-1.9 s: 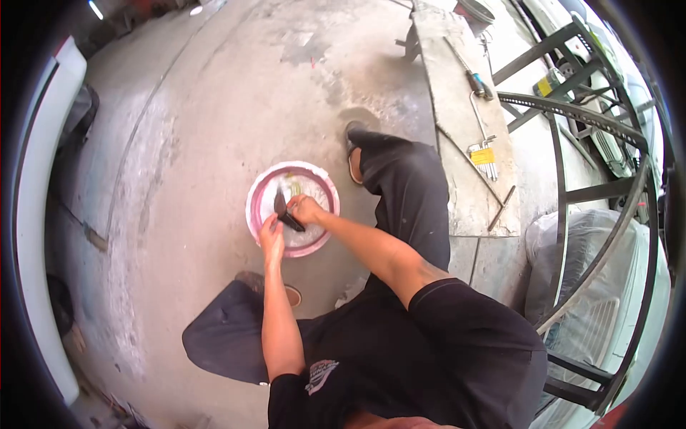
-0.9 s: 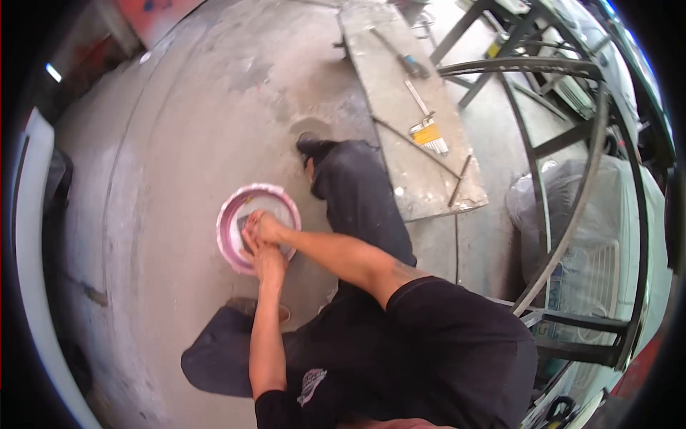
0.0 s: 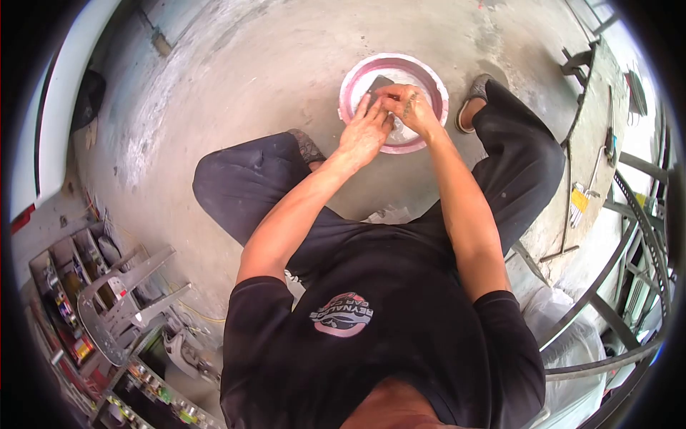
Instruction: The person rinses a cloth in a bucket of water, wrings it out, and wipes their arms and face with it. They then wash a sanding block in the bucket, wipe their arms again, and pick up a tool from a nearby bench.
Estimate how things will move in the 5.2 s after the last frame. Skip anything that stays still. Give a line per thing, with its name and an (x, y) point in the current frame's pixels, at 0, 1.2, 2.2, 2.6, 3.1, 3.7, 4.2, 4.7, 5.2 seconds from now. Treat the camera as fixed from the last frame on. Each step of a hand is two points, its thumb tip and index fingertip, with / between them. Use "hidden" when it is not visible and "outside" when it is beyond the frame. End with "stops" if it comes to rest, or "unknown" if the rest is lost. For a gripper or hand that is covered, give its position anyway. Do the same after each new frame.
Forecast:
left hand: (377, 133)/(389, 116) (376, 130)/(380, 118) (397, 113)/(392, 108) (387, 99)/(390, 99) (399, 106)/(377, 100) (379, 83)/(384, 87) (365, 115)/(367, 94) (366, 33)/(367, 13) (316, 65)/(304, 22)
right hand: (386, 101)/(381, 91) (375, 106)/(370, 95) (413, 108)/(409, 112) (369, 97)/(365, 94) (376, 127)/(374, 111) (385, 103)/(386, 97) (391, 125)/(385, 113) (379, 33)/(369, 24) (379, 87)/(375, 78)

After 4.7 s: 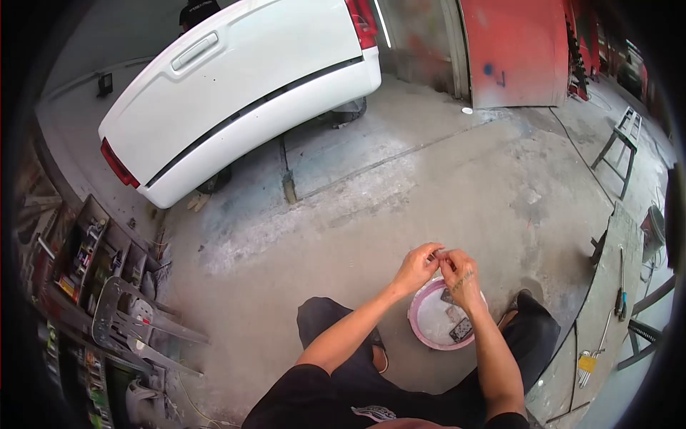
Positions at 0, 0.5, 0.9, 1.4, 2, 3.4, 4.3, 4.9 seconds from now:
left hand: (440, 262)/(443, 250) (406, 274)/(407, 242) (368, 246)/(363, 224) (364, 258)/(360, 249) (367, 257)/(362, 253) (390, 254)/(391, 237) (431, 302)/(436, 288) (445, 313)/(444, 297)
right hand: (446, 263)/(442, 257) (440, 297)/(439, 291) (455, 314)/(455, 301) (439, 294)/(435, 285) (436, 308)/(433, 295) (455, 317)/(457, 314) (437, 318)/(441, 316) (455, 279)/(457, 286)

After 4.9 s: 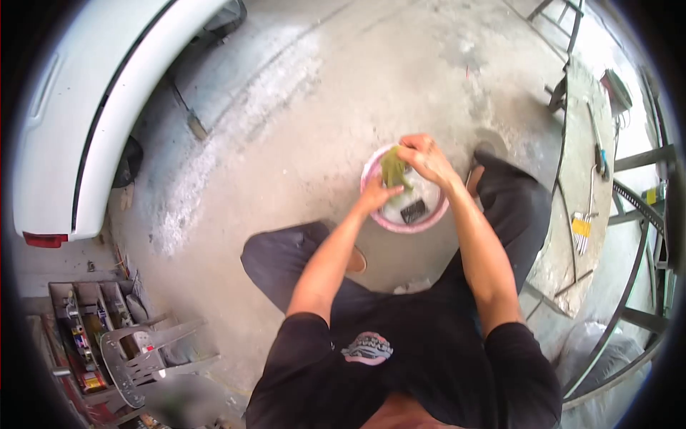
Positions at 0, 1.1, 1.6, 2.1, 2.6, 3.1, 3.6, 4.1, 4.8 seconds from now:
yellow-green cloth: (393, 169) (405, 172) (414, 186) (405, 207) (405, 202) (406, 196) (401, 201) (397, 205) (392, 191)
left hand: (402, 191)/(394, 173) (401, 157)/(397, 146) (389, 189)/(401, 168) (389, 196)/(400, 183) (398, 196)/(392, 195) (390, 193)/(402, 180) (397, 195)/(395, 188) (393, 216)/(390, 211) (390, 145)/(401, 146)
right hand: (399, 153)/(405, 159) (418, 170)/(404, 181) (408, 187)/(403, 188) (391, 210)/(394, 200) (400, 194)/(405, 194) (396, 204)/(397, 205) (399, 197)/(402, 191) (398, 205)/(400, 196) (384, 194)/(387, 200)

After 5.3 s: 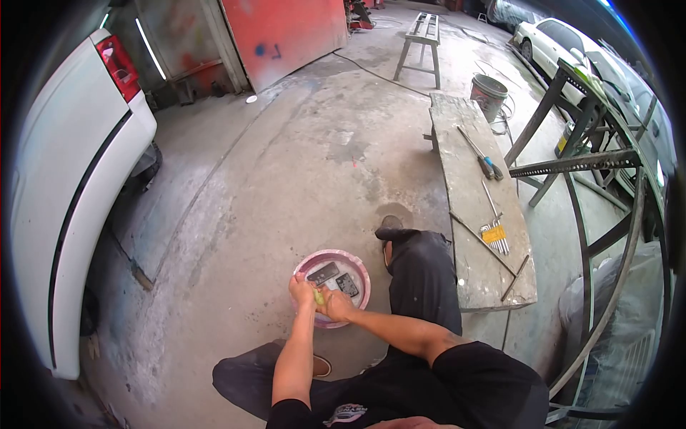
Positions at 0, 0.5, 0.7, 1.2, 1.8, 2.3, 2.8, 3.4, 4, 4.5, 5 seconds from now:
yellow-green cloth: (319, 297) (288, 297) (288, 302) (286, 298) hidden hidden (313, 273) (307, 238) (271, 273) (273, 351) (276, 298)
left hand: (298, 272)/(304, 274) (256, 230)/(293, 216) (255, 243)/(286, 223) (283, 249)/(295, 258) (317, 257)/(318, 264) (315, 262)/(314, 269) (302, 265)/(309, 267) (275, 246)/(294, 243) (264, 257)/(276, 249) (234, 258)/(249, 258) (249, 256)/(263, 247)
right hand: (314, 306)/(324, 293) (290, 301)/(286, 318) (297, 301)/(289, 324) (285, 306)/(296, 308) (305, 291)/(308, 299) (317, 295)/(327, 291) (314, 285)/(316, 273) (304, 250)/(301, 241) (279, 273)/(276, 258) (282, 363)/(261, 350) (274, 312)/(270, 289)

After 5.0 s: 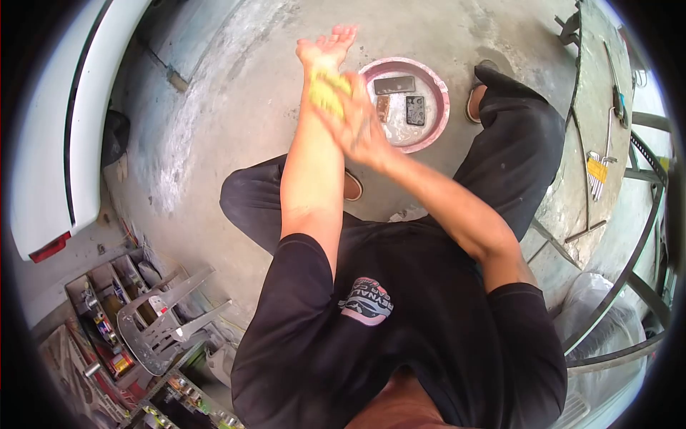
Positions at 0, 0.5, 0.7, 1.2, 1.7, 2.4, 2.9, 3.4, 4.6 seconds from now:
yellow-green cloth: (328, 94) (324, 94) (275, 227) (351, 66) (316, 68) (354, 85) (520, 217) (440, 89) (391, 74)
left hand: (304, 41)/(327, 34) (368, 71)/(365, 61) (358, 103)/(358, 96) (373, 110)/(381, 102) (317, 53)/(324, 51) (363, 75)/(361, 76) (520, 241)/(536, 212) (444, 163)/(454, 144) (406, 115)/(423, 91)
right hand: (319, 114)/(322, 80) (323, 106)/(319, 86) (277, 258)/(262, 238) (345, 75)/(352, 64) (346, 122)/(335, 107) (352, 106)/(348, 100) (387, 109)/(389, 101) (391, 122)/(397, 121) (363, 46)/(352, 50)

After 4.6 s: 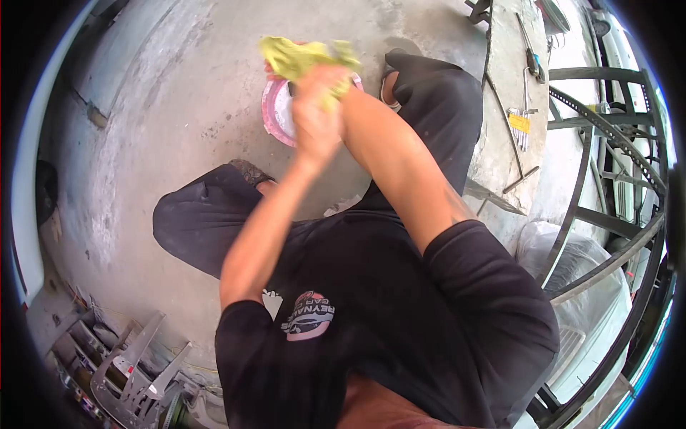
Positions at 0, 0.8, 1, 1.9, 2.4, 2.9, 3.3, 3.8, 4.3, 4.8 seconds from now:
yellow-green cloth: (309, 62) (280, 88) (262, 78) (540, 337) (517, 318) (258, 64) (298, 45) (253, 96) (209, 166) (218, 169)
left hand: (326, 99)/(341, 73) (255, 66)/(281, 43) (234, 63)/(259, 43) (500, 365)/(528, 367) (496, 307)/(533, 281) (259, 77)/(262, 61) (223, 46)/(292, 47) unknown
right hand: (278, 45)/(267, 51) (264, 0)/(233, 6) (281, 47)/(246, 55) (330, 143)/(328, 141) (313, 134)/(310, 130) (283, 108)/(274, 101) (299, 20)/(279, 25) unknown

